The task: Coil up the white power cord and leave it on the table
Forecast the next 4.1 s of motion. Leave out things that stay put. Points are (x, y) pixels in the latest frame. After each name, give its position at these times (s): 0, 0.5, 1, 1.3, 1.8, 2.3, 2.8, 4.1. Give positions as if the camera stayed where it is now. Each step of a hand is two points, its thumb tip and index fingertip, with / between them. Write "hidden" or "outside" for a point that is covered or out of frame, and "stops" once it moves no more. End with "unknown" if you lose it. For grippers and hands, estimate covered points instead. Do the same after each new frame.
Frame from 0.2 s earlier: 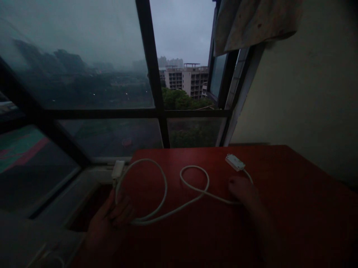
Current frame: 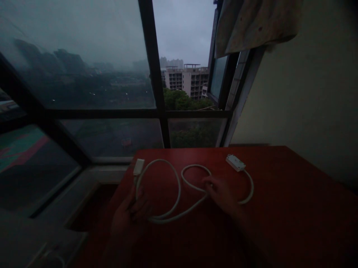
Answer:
white power cord with plug and socket block: (187, 192) (188, 191) (186, 191) (184, 188) (190, 191) (186, 194) (186, 195) (183, 201)
left hand: (140, 189)/(138, 197) (145, 181)/(149, 184) (129, 173)/(128, 172) (129, 178)/(128, 179) (147, 186)/(146, 197) (147, 178)/(148, 189) (148, 183)/(150, 193) (158, 186)/(157, 190)
right hand: (208, 185)/(202, 184) (172, 225)/(169, 221) (176, 223)/(174, 220) (191, 193)/(188, 181) (204, 159)/(201, 156) (197, 217)/(188, 214) (187, 205)/(186, 208) (159, 214)/(150, 212)

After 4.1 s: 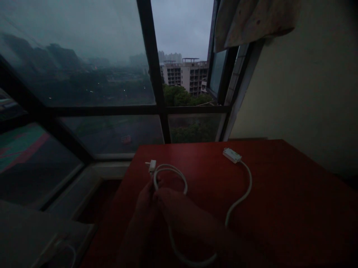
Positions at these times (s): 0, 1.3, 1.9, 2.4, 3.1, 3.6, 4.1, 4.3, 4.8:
white power cord with plug and socket block: (185, 192) (178, 193) (191, 194) (204, 183) (202, 182) (213, 184) (219, 179) (217, 178) (199, 178)
left hand: (160, 179)/(159, 183) (139, 179)/(136, 189) (156, 184)/(156, 196) (174, 180)/(172, 190) (175, 177)/(175, 186) (181, 177)/(181, 186) unknown
right hand: (162, 204)/(153, 203) (206, 206)/(203, 208) (234, 196)/(235, 191) (246, 158)/(249, 145) (251, 144)/(255, 143) (259, 145)/(270, 141) (260, 143)/(268, 143) (252, 143)/(258, 142) (215, 146)/(209, 145)

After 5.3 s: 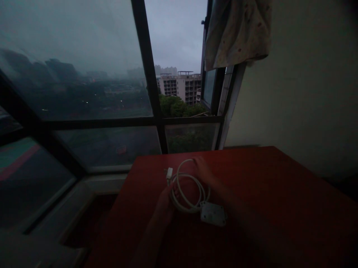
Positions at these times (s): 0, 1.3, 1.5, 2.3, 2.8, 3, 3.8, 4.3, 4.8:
white power cord with plug and socket block: (192, 191) (191, 203) (188, 201) (186, 199) (187, 198) (187, 196) (183, 193) (182, 193) (193, 188)
left hand: (176, 183)/(176, 187) (170, 182)/(172, 188) (169, 182)/(172, 189) (168, 184)/(169, 189) (171, 186)/(169, 187) (174, 187)/(169, 192) (172, 189)/(167, 189) (168, 199)/(165, 197) (180, 195)/(178, 184)
right hand: (196, 168)/(190, 161) (188, 189)/(182, 189) (183, 180)/(174, 178) (204, 245)/(196, 240) (223, 216)/(214, 216) (218, 202)/(210, 198) (199, 179)/(199, 172) (194, 187)/(198, 172) (204, 185)/(203, 170)

